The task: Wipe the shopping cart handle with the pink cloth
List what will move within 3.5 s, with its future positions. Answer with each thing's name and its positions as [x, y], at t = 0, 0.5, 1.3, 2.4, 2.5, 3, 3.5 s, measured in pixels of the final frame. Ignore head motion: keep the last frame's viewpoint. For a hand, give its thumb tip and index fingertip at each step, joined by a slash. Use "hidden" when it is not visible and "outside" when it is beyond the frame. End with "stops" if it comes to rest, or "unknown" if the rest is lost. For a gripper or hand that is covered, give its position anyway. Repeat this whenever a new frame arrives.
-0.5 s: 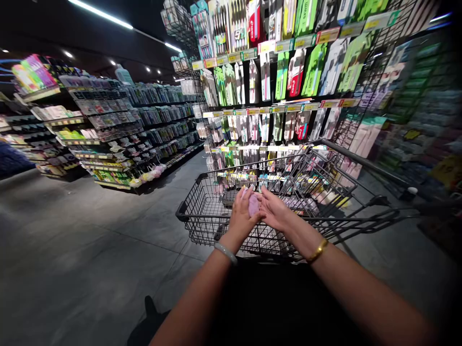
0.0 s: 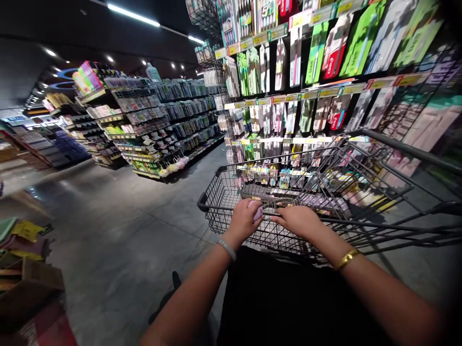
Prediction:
pink cloth: [257, 211] [233, 208] [215, 217] [253, 217] [257, 217] [278, 208] [287, 203]
black wire shopping cart: [300, 200] [300, 200] [295, 197] [307, 200] [305, 201] [309, 199] [317, 191]
left hand: [262, 217]/[262, 205] [246, 214]/[244, 207] [218, 210]/[213, 212] unknown
right hand: [271, 218]/[282, 220] [273, 215]/[284, 220] [272, 214]/[282, 218] [304, 205]/[304, 206] [320, 208]/[326, 213] [316, 207]/[332, 221] [301, 202]/[296, 198]

